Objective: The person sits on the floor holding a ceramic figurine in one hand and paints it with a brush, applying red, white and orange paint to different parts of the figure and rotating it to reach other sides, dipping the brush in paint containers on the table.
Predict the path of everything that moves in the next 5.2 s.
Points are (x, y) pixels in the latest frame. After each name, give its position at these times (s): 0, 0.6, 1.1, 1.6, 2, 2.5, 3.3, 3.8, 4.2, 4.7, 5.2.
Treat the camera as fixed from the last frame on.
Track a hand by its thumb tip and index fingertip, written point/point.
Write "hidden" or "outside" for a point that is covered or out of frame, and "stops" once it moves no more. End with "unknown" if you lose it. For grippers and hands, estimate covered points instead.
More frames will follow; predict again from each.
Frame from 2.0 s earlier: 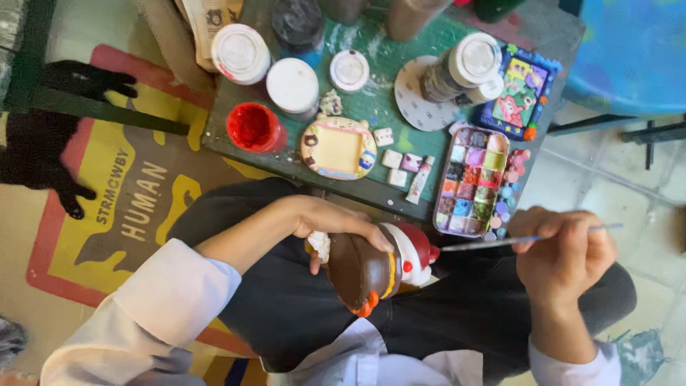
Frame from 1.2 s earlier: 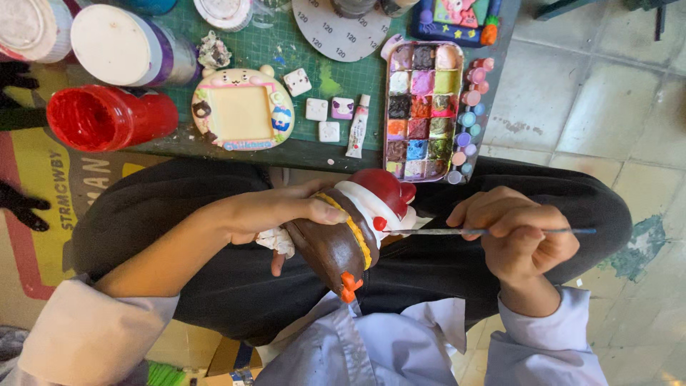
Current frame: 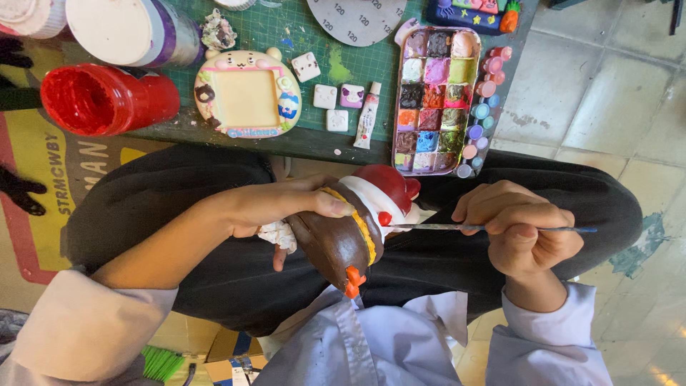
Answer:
thin blue-handled paintbrush: (490, 227) (488, 229) (491, 265) (486, 250) (483, 250) (485, 250) (486, 249) (487, 252) (491, 255) (488, 253) (493, 249)
left hand: (339, 210)/(357, 237) (339, 211)/(353, 239) (343, 210)/(353, 229) (344, 211)/(357, 232) (343, 213)/(355, 228) (352, 214)/(374, 205) (350, 212)/(372, 206) (353, 213)/(368, 218) (351, 210)/(364, 232) (350, 212)/(369, 225) (352, 214)/(363, 227)
right hand: (529, 240)/(498, 219) (526, 243)/(496, 219) (522, 295)/(497, 262) (508, 273)/(493, 243) (504, 272)/(488, 244) (506, 270)/(491, 244) (509, 270)/(492, 240) (508, 273)/(493, 242) (517, 278)/(498, 246) (512, 274)/(497, 246) (517, 271)/(499, 244)

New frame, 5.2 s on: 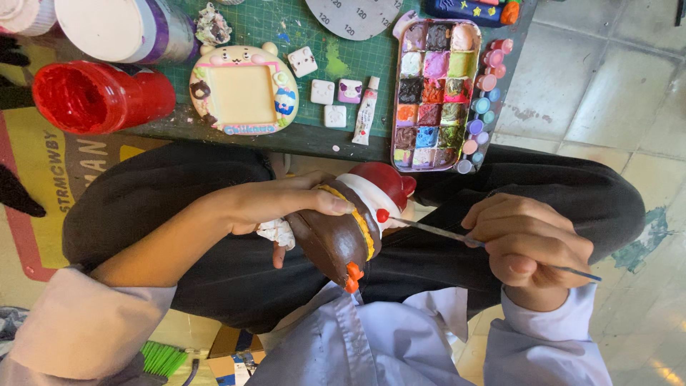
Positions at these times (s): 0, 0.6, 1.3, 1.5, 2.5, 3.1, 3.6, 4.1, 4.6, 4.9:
painted ceramic figurine: (349, 222) (351, 221) (351, 221) (350, 222) (366, 228) (363, 229) (365, 229) (364, 229) (365, 243) (376, 263)
thin blue-handled paintbrush: (493, 247) (488, 255) (486, 254) (497, 256) (516, 251) (511, 247) (520, 248) (519, 246) (529, 243) (526, 222)
crumpled white tissue: (277, 232) (277, 232) (278, 232) (277, 232) (297, 245) (294, 247) (296, 246) (295, 246) (289, 251) (297, 258)
left hand: (342, 209)/(357, 223) (345, 207)/(363, 220) (343, 205)/(357, 227) (337, 201)/(349, 235) (329, 179)/(368, 229) (325, 184)/(349, 238) (329, 183)/(352, 239) (327, 184)/(349, 239) (325, 186)/(363, 231) (342, 207)/(361, 236)
right hand: (519, 271)/(499, 241) (511, 280)/(493, 246) (506, 277)/(489, 247) (535, 284)/(511, 250) (554, 280)/(514, 250) (540, 280)/(495, 248) (552, 275)/(513, 246) (549, 278)/(513, 244) (647, 262)/(583, 228) (586, 294)/(537, 244)

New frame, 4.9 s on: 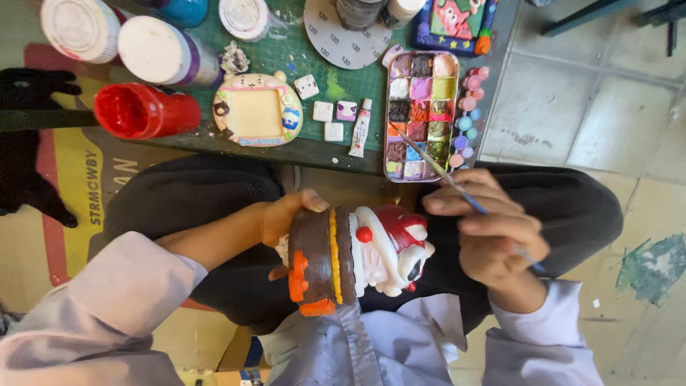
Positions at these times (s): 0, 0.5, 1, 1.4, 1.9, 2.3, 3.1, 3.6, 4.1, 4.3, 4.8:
painted ceramic figurine: (356, 257) (354, 317) (361, 368) (350, 355) (331, 330) (282, 353) (230, 304) (192, 266) (188, 216) (193, 210) (154, 215)
thin blue-handled paintbrush: (466, 197) (457, 302) (476, 369) (452, 352) (408, 339) (376, 330) (344, 304) (176, 184) (40, 112) (42, 105) (35, 112)
crumpled white tissue: (282, 250) (288, 300) (295, 351) (281, 352) (269, 364) hidden hidden hidden hidden hidden hidden
left hand: (324, 203)/(343, 232) (321, 236)/(365, 274) (311, 270)/(351, 322) (268, 281)/(304, 327) (236, 338)/(321, 324) outside/(207, 295) (189, 341)/(173, 234) (148, 298)/(149, 208) (138, 219)/(165, 172) (126, 199)/(175, 171) (121, 248)/(131, 177)
right hand: (516, 258)/(478, 218) outside/(452, 316) outside outside/(435, 340) (361, 373)/(399, 279) (304, 383)/(371, 317) (299, 373)/(375, 273) (173, 186)/(180, 174) (31, 113)/(24, 109) (33, 110)/(24, 104) (27, 117)/(18, 111)

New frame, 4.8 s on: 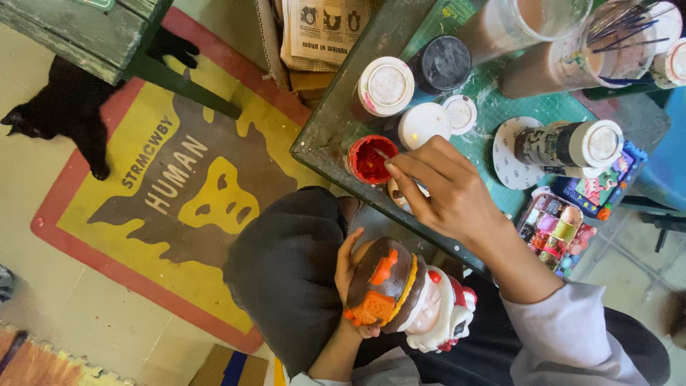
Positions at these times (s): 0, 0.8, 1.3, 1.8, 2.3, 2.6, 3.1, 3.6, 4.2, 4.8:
painted ceramic figurine: (409, 295) outside outside outside outside outside outside outside outside outside
thin blue-handled paintbrush: (413, 174) outside outside outside outside outside outside outside outside outside
left hand: (381, 326)/(358, 229) outside/(433, 309) outside/(482, 364) outside/(482, 376) outside/(498, 379) outside/(493, 378) outside/(486, 370) outside/(495, 375) outside/(486, 373) outside/(487, 369)
right hand: (392, 170)/(392, 163) outside outside outside outside outside outside outside outside outside

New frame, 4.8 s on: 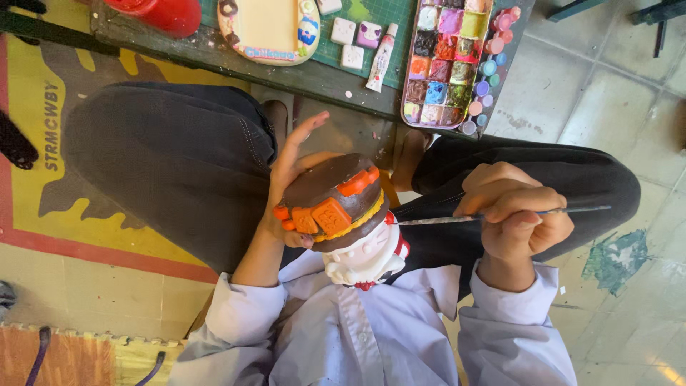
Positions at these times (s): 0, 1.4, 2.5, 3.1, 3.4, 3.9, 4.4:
thin blue-handled paintbrush: (501, 216) (500, 205) (493, 201) (491, 206) stops
left hand: (306, 239)/(316, 119) (319, 224)/(317, 108) (319, 226)/(318, 105) (320, 225)/(319, 105) (319, 225)/(318, 103) (316, 227)/(319, 105) (314, 226)/(314, 110)
right hand: (534, 228)/(501, 208) (523, 214)/(498, 195) (514, 204)/(491, 190) (510, 211)/(486, 196) (511, 216)/(485, 199) stops

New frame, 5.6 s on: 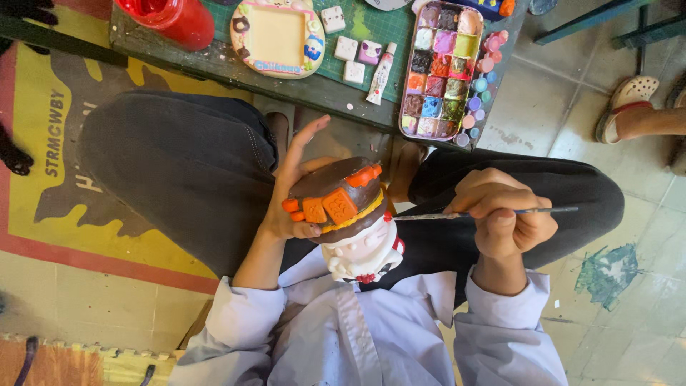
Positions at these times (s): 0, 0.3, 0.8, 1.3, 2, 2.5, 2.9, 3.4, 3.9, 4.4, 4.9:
thin blue-handled paintbrush: (485, 213) (483, 216) (477, 214) (487, 214) (478, 209) (483, 207) (472, 206) (476, 208) (474, 214) (471, 214) (474, 222)
right hand: (507, 219)/(480, 206) (502, 219)/(477, 207) (490, 216)/(470, 204) (503, 217)/(483, 202) (494, 212)/(473, 197) (499, 209)/(479, 194) (487, 207)/(469, 194) (488, 210)/(473, 196) (483, 217)/(468, 202) (480, 220)/(463, 204) (487, 234)/(468, 207)

